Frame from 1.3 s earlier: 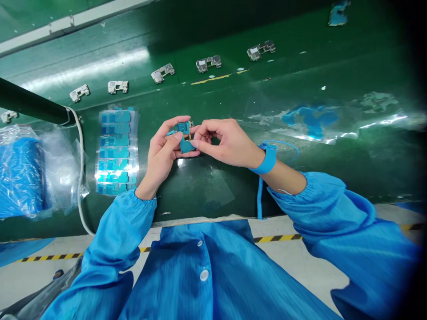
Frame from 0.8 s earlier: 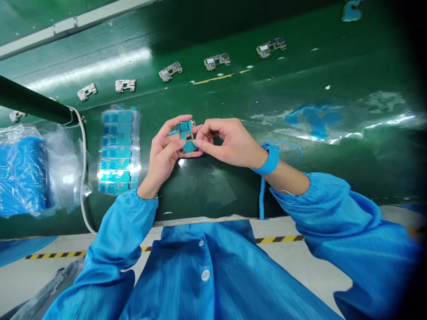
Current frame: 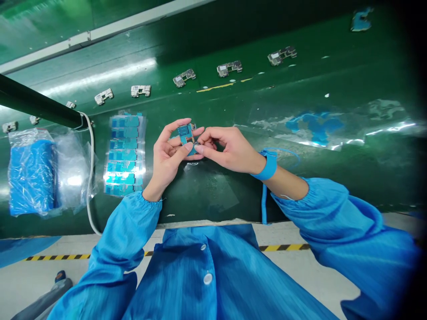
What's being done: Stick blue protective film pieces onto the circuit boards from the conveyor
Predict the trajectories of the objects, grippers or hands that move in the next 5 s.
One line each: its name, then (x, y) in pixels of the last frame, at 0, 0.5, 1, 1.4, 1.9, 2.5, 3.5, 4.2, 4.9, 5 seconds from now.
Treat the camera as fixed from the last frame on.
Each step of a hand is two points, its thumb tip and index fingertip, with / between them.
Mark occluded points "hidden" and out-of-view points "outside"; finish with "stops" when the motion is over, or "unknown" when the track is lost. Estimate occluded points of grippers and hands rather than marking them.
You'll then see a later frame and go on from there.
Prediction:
circuit board: (188, 140) (184, 144) (157, 64) (203, 73) stops
circuit board: (184, 78) (184, 78) (188, 75) (190, 73) (117, 134) (159, 149) (29, 176) (151, 131) (164, 139) (168, 139)
blue film piece: hidden hidden (188, 135) (188, 135) (188, 135) hidden (206, 115) (195, 127) (200, 125) (195, 133)
clear backing sheet: (220, 188) (220, 188) (220, 188) (220, 188) (220, 188) (188, 168) hidden hidden hidden hidden
left hand: (195, 143)/(188, 121) (194, 137)/(188, 137) (159, 122)/(158, 117) (162, 126)/(164, 121) (136, 119)/(148, 105) (191, 144)/(189, 145) (27, 149)/(66, 151) (191, 127)/(182, 118) (176, 121)/(185, 120) (181, 123)/(185, 116)
right hand: (194, 150)/(204, 153) (195, 154)/(202, 156) (178, 80)/(189, 87) (191, 87)/(195, 73) (161, 140)/(162, 123) (193, 127)/(197, 120) (208, 116)/(205, 102) (195, 134)/(202, 131) (200, 130)/(208, 133) (194, 139)/(203, 141)

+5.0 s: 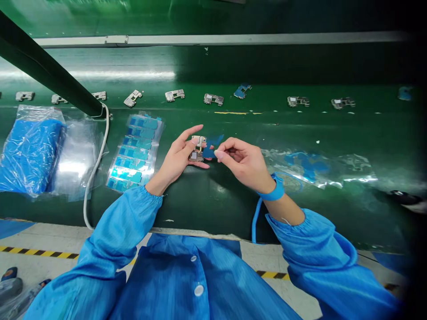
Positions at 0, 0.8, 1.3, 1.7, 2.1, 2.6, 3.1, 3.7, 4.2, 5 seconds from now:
circuit board: (197, 148) (199, 154) (198, 156) (199, 156) (198, 157) (199, 157) (200, 156) (203, 156) (209, 154) (217, 148)
blue film piece: (211, 147) (201, 153) (200, 155) (200, 155) (200, 155) (201, 155) (201, 155) (203, 155) (208, 154) (218, 148)
left hand: (203, 136)/(205, 130) (199, 133)/(214, 138) (199, 134)/(215, 137) (199, 134)/(214, 138) (200, 134)/(214, 138) (200, 135)/(215, 138) (201, 134)/(214, 138) (209, 146)/(215, 139) (210, 151)/(214, 139) (205, 144)/(208, 131)
right hand: (214, 153)/(218, 156) (207, 159)/(212, 162) (208, 160)/(212, 162) (208, 160)/(212, 162) (206, 160)/(212, 162) (206, 160)/(213, 161) (206, 160)/(213, 162) (205, 159)/(212, 162) (206, 160)/(213, 162) (218, 147)/(217, 151)

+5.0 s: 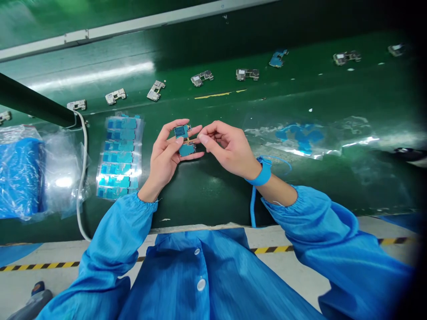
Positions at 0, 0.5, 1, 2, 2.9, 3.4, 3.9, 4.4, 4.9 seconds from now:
circuit board: (185, 140) (182, 138) (185, 141) (184, 132) (148, 80) (156, 76) (164, 71) stops
blue film piece: (185, 140) (182, 138) (185, 141) (184, 132) (148, 80) (156, 76) (164, 71) stops
left hand: (183, 137)/(186, 122) (193, 149)/(185, 124) (174, 130)/(187, 119) (174, 128)/(179, 130) (147, 80)/(140, 76) (80, 249)/(84, 234) (170, 191)/(169, 178) (186, 212)/(191, 181) (181, 208)/(190, 177)
right hand: (197, 138)/(199, 142) (195, 143)/(196, 148) (193, 149)/(198, 157) (192, 148)/(192, 144) (166, 167)/(163, 161) unknown

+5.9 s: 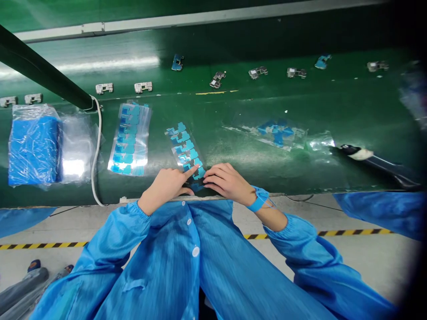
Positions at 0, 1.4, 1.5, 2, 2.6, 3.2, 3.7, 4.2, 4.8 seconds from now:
circuit board: hidden (175, 115) (176, 120) (182, 118) (182, 118) (185, 122) stops
blue film piece: hidden (194, 118) (197, 114) (194, 118) (191, 121) (189, 125) stops
clear strip with blue film pieces: (187, 154) (192, 163) stops
left hand: (193, 192)/(197, 165) (190, 115)/(186, 109) (180, 110)/(183, 112) (184, 118)/(183, 113) (188, 116)/(187, 108) (182, 110)/(194, 113) stops
right hand: (205, 185)/(204, 183) (196, 120)/(200, 126) (197, 117)/(202, 123) (195, 121)/(200, 127) (193, 125)/(198, 130) (190, 132)/(196, 135) stops

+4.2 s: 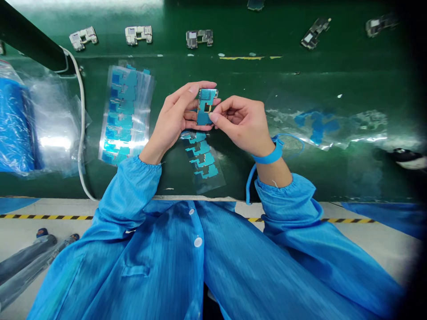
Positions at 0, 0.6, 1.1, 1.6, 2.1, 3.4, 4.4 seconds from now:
left hand: (201, 82)/(215, 86) (201, 81)/(215, 86) (201, 82)/(215, 87) (200, 86)/(216, 88) (198, 88)/(216, 88) (202, 86)/(217, 89) (215, 100)/(210, 79)
right hand: (206, 117)/(214, 119) (207, 117)/(215, 119) (207, 118)/(215, 120) (206, 117)/(215, 120) (207, 117)/(215, 120) (205, 119)/(216, 121) (214, 106)/(219, 113)

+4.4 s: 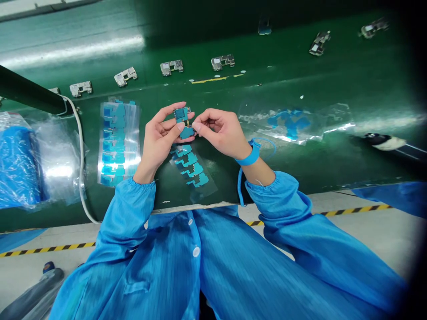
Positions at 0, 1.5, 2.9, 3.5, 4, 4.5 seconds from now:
circuit board: (184, 123) hidden (209, 35) stops
circuit board: (171, 67) (174, 63) (185, 128) (183, 131) (186, 126) (186, 126)
blue film piece: (184, 123) hidden (209, 35) stops
blue film piece: (201, 180) (201, 180) (198, 165) (194, 118) (202, 114) (192, 126)
left hand: (187, 123)/(183, 105) (158, 111)/(160, 105) (199, 135)/(194, 110) (199, 127)/(190, 131) (194, 124)/(189, 112) (179, 113)/(191, 111)
right hand: (189, 127)/(197, 130) (167, 75)/(173, 63) (210, 167)/(209, 170) (201, 123)/(205, 125) (204, 122)/(210, 124) (195, 134)/(201, 135)

